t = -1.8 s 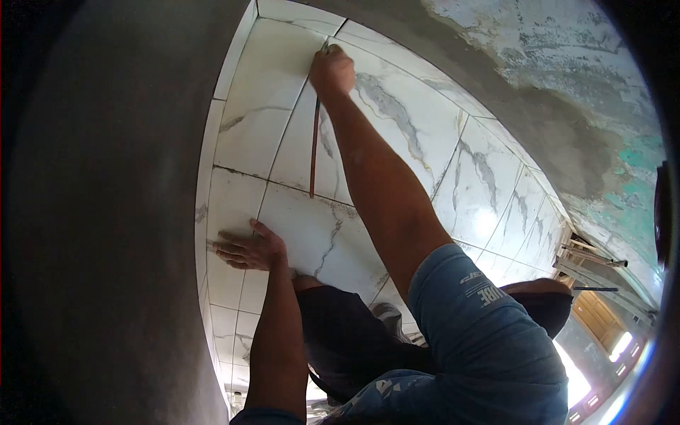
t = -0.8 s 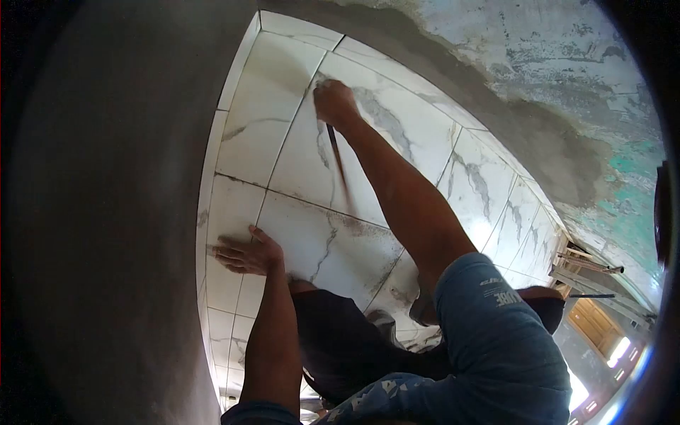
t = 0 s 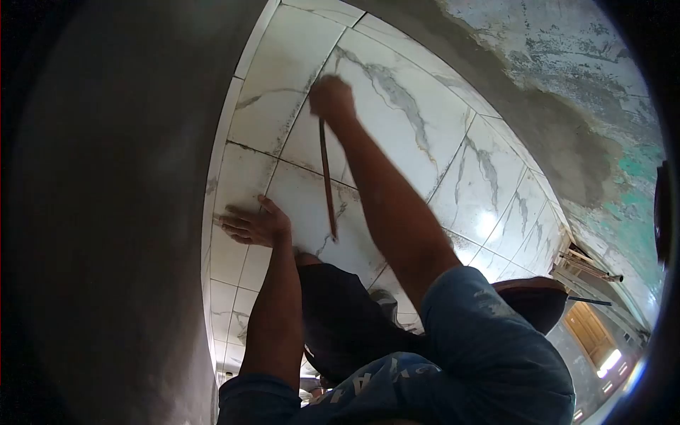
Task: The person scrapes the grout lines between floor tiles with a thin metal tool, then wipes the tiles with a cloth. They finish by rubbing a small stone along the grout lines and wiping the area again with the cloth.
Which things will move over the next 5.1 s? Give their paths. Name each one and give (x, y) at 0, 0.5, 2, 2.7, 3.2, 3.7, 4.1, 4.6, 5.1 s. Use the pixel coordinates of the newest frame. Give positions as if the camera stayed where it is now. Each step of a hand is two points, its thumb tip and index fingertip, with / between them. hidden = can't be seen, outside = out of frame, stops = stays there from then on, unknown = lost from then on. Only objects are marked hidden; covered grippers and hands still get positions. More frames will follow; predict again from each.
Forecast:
thin red and black hacksaw blade: (324, 154) (315, 212) (337, 30) (343, 32) (335, 35) (333, 27) (335, 30) (292, 13) (307, 75)
right hand: (313, 95)/(317, 93) (287, 173)/(289, 162) (338, 34)/(339, 33) (349, 43)/(344, 30) (342, 46)/(335, 36) (338, 39)/(334, 30) (340, 38)/(335, 31) (287, 21)/(287, 17) (275, 25)/(277, 28)

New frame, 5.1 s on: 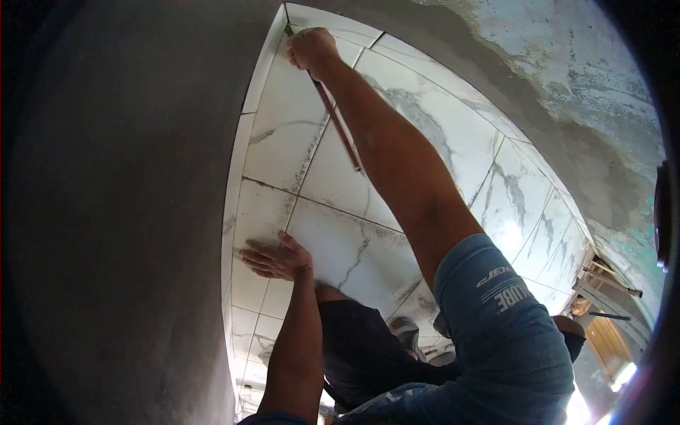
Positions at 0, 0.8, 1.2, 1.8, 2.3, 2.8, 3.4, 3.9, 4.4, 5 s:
thin red and black hacksaw blade: (325, 100) (322, 98) (316, 102) (279, 88) (277, 116) (330, 41) (415, 80) (428, 89) (452, 111) (509, 171)
right hand: (286, 46)/(289, 50) (294, 53)/(296, 53) (293, 57)/(299, 55) (291, 98)/(296, 99) (284, 121)/(285, 122) (338, 48)/(337, 51) (417, 89)/(418, 85) (435, 100)/(431, 100) (454, 121)/(453, 111) (509, 177)/(503, 155)

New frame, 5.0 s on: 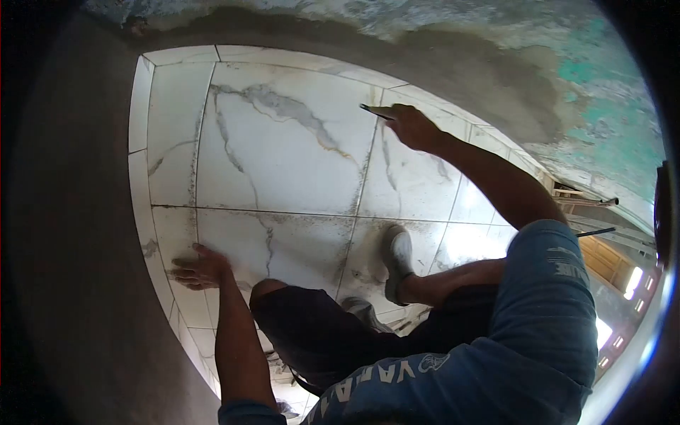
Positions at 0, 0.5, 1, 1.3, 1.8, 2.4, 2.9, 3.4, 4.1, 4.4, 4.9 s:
thin red and black hacksaw blade: (387, 117) (495, 173) (408, 119) (409, 119) (416, 113) (408, 112) (406, 112) (402, 111) (392, 107) (388, 106) (398, 107)
left hand: (194, 243)/(172, 262) (191, 248)/(171, 262) (335, 165)/(322, 148) (387, 111)/(378, 90) (382, 102)/(372, 87) (374, 103)/(363, 87) (374, 101)/(365, 86) (370, 102)/(362, 85) (357, 97)/(345, 82) stops
right hand: (389, 123)/(374, 104) (496, 180)/(490, 165) (390, 111)/(381, 100) (389, 109)/(379, 99) (422, 117)/(410, 107) (414, 114)/(401, 108) (412, 112)/(399, 108) (408, 113)/(395, 108) (396, 105)/(383, 103) (391, 105)/(379, 101) (401, 109)/(389, 103)

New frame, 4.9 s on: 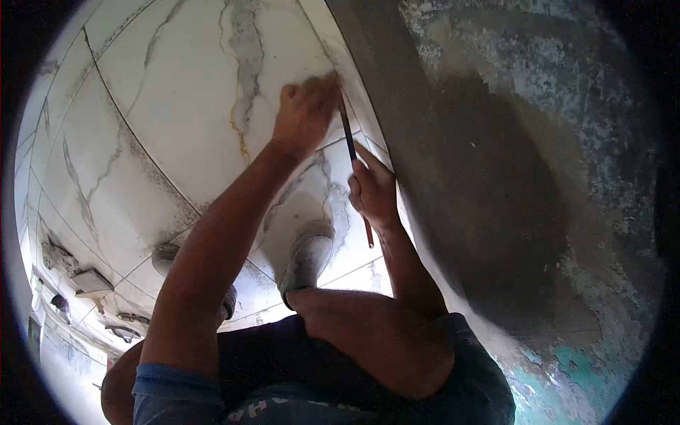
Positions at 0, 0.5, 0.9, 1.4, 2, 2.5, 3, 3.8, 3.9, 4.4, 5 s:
thin red and black hacksaw blade: (354, 159) (352, 163) (343, 141) (348, 153) (348, 153) (348, 151) (342, 138) (343, 146) (340, 141) (327, 119) (324, 111)
left hand: (330, 102)/(337, 77) (326, 97)/(335, 71) (320, 87)/(325, 60) (325, 91)/(335, 66) (326, 90)/(336, 67) (322, 88)/(333, 65) (316, 78)/(327, 56) (316, 77)/(327, 56) (311, 70)/(323, 50) (303, 53)/(314, 31) (300, 46)/(309, 25)
right hand: (355, 165)/(352, 146) (353, 164)/(346, 148) (345, 141)/(342, 126) (347, 154)/(345, 137) (348, 152)/(343, 135) (348, 149)/(341, 134) (345, 140)/(338, 124) (343, 140)/(338, 123) (340, 131)/(335, 118) (328, 113)/(325, 98) (325, 102)/(321, 89)

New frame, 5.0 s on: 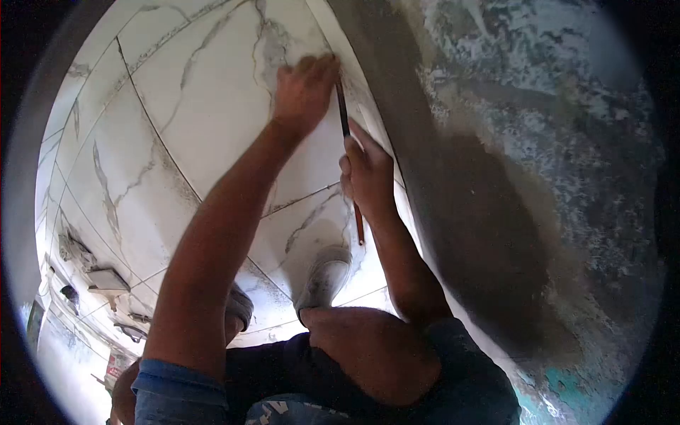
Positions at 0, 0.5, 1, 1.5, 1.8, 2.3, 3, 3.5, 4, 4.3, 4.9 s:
thin red and black hacksaw blade: (347, 147) (346, 146) (340, 133) (337, 128) (330, 112) (387, 226) (395, 251) (397, 248) (397, 252) (398, 252) (393, 247)
left hand: (327, 83)/(335, 64) (322, 82)/(332, 63) (319, 74)/(330, 55) (324, 61)/(325, 50) (312, 48)/(314, 39) (362, 172)/(368, 153) (375, 189)/(385, 176) (371, 183)/(379, 167) (375, 192)/(385, 178) (375, 189)/(384, 174) (374, 180)/(383, 166)
right hand: (349, 139)/(345, 125) (348, 138)/(343, 128) (342, 130)/(341, 116) (340, 121)/(335, 109) (331, 103)/(327, 92) (381, 223)/(380, 205) (391, 233)/(380, 224) (386, 216)/(375, 224) (386, 225)/(377, 230) (387, 224)/(378, 232) (385, 217)/(375, 224)

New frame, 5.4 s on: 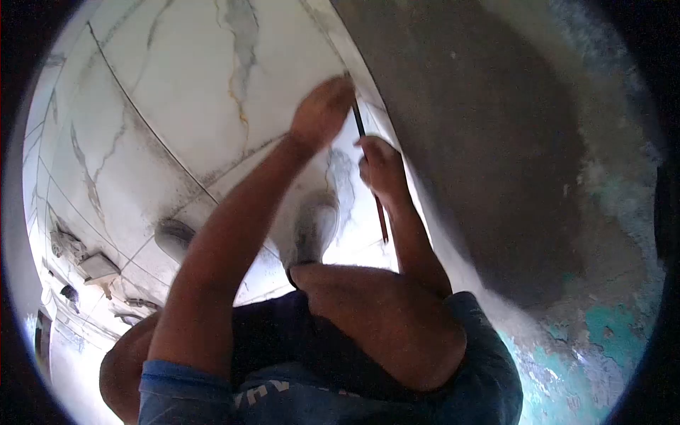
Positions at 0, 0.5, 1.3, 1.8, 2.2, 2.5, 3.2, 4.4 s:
thin red and black hacksaw blade: (367, 156) (254, 190) (68, 310) (60, 312) (60, 312) (60, 312) hidden hidden
dirty white cloth: (67, 243) (67, 243) (67, 243) (66, 239) (33, 210) (62, 126) (81, 30) outside
left hand: (346, 104)/(350, 89) (262, 121)/(262, 107) (112, 298)/(112, 297) (64, 245)/(55, 257) (34, 217)/(26, 216) (57, 112)/(40, 127) unknown
right hand: (362, 145)/(353, 152) (307, 147)/(298, 156) (225, 142)/(247, 96) (253, 180)/(280, 124) (257, 268)/(259, 221) (274, 263)/(288, 223) (341, 250)/(362, 224) (257, 211)/(272, 181)

